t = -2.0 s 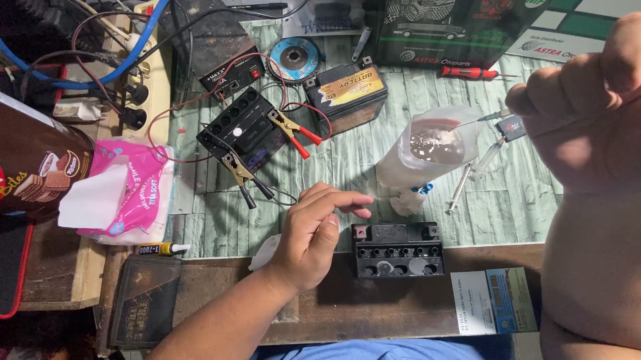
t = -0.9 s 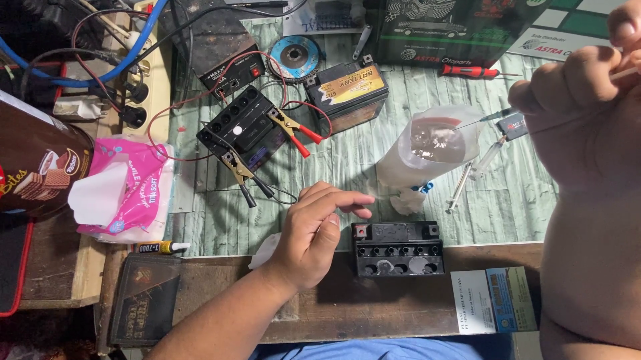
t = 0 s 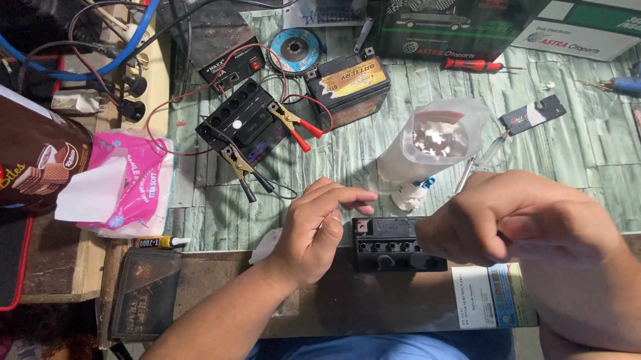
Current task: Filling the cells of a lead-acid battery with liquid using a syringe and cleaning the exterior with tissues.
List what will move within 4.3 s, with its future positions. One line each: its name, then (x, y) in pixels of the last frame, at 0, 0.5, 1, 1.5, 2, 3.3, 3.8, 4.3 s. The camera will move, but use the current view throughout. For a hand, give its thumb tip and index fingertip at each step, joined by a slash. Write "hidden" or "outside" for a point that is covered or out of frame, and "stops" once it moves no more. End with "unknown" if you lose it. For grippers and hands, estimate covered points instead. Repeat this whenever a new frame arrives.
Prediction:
thin clear syringe with needle and white plunger: (478, 166) (435, 235) (423, 242) (413, 248) (404, 254) (415, 249) (419, 247) (425, 247)
left hand: (340, 210)/(373, 199) (346, 215)/(378, 207) (398, 256)/(384, 245) (394, 253)/(380, 250) (396, 249)/(403, 244) (396, 249)/(401, 243) (396, 246)/(403, 242) (398, 244)/(403, 243)
right hand: (508, 235)/(507, 258) (443, 239)/(450, 255) (419, 293)/(414, 285) (432, 272)/(409, 278) (433, 270)/(412, 265) (441, 264)/(429, 244) (446, 267)/(465, 240) (447, 260)/(490, 272)

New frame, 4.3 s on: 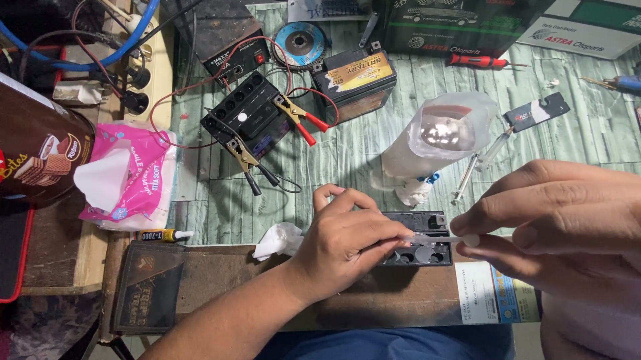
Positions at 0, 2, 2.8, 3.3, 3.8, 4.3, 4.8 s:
thin clear syringe with needle and white plunger: (433, 240) (557, 100) (544, 92) (537, 94) (538, 95) (539, 93) (543, 91)
left hand: (404, 238)/(409, 237) (386, 225)/(392, 206) (383, 225)/(391, 210) (382, 224)/(391, 213) (377, 218)/(391, 214) stops
right hand: (457, 252)/(500, 264) outside (626, 69)/(614, 101) (624, 51)/(603, 103) (623, 58)/(600, 97) (639, 42)/(591, 66) (615, 47)/(589, 51)

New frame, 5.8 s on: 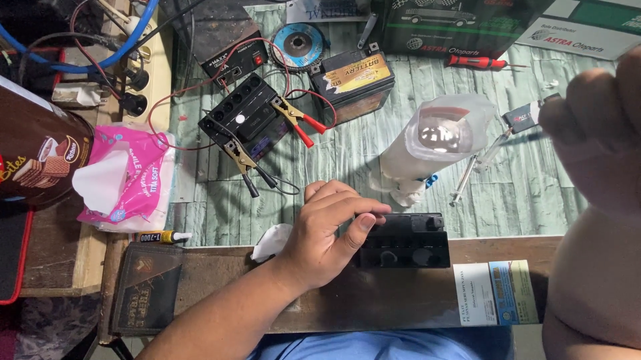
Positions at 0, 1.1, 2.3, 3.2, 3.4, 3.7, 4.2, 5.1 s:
thin clear syringe with needle and white plunger: hidden (487, 216) (452, 237) (444, 238) (444, 246) (437, 257) (439, 246) (432, 244)

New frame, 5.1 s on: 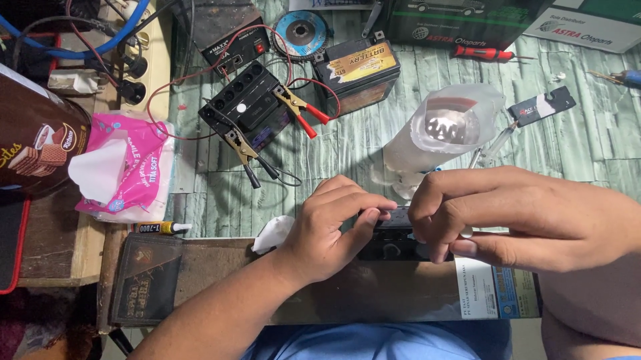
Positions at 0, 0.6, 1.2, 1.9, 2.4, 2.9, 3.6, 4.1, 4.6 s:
thin clear syringe with needle and white plunger: (441, 236) (438, 236) (441, 232) (437, 238) (439, 238) (435, 237) (402, 239) (412, 240) (413, 239)
left hand: (378, 211)/(393, 210) (378, 212)/(392, 209) (377, 212)/(393, 209) (377, 212)/(392, 208) (377, 212)/(392, 210) (378, 212)/(391, 210) (401, 245)/(406, 227) (402, 236)/(411, 232) (405, 235)/(407, 231)
right hand: (464, 240)/(444, 265) (461, 243)/(432, 269) (465, 240)/(448, 261) (461, 247)/(429, 272) (463, 248)/(433, 271) (459, 245)/(427, 270) (436, 259)/(401, 247) (442, 261)/(420, 249) (438, 264)/(427, 259)

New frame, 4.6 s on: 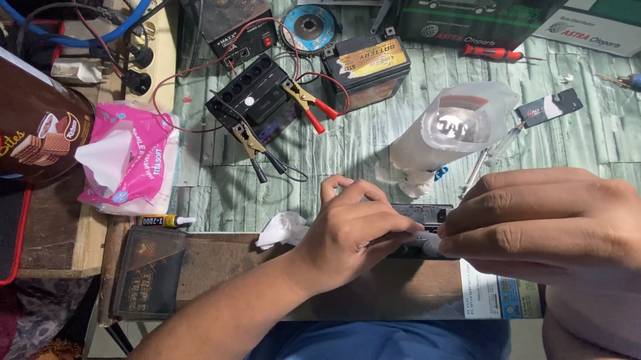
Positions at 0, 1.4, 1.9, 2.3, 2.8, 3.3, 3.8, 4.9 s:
thin clear syringe with needle and white plunger: (425, 236) (438, 238) (443, 238) (446, 239) (450, 238) (452, 237) (450, 236) (417, 223)
right hand: (454, 261)/(442, 256) (478, 265)/(469, 248) (486, 273)/(490, 247) (477, 254)/(495, 252) (488, 253)/(515, 251) (492, 245)/(519, 251) (486, 244)/(536, 253) (432, 237)/(419, 170)

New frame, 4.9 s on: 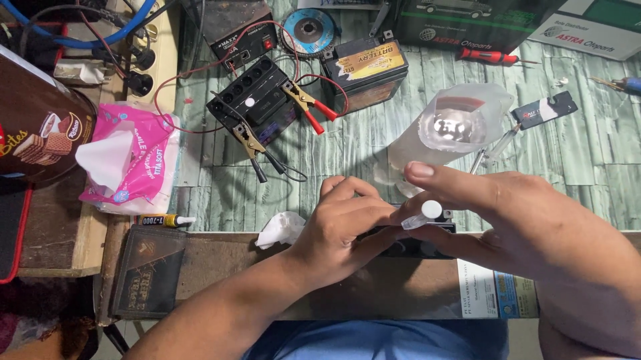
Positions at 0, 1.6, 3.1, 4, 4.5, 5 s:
thin clear syringe with needle and white plunger: (414, 221) (566, 75) (515, 73) (512, 76) (557, 66) (572, 145)
left hand: (402, 225)/(408, 217) (383, 213)/(401, 209) (373, 215)/(399, 211) (372, 215)/(398, 211) (372, 215)/(398, 211) (380, 217)/(400, 212)
right hand: (429, 236)/(416, 169) outside/(612, 33) (534, 50)/(538, 62) (542, 54)/(567, 37) (621, 43)/(600, 31) outside/(635, 133)

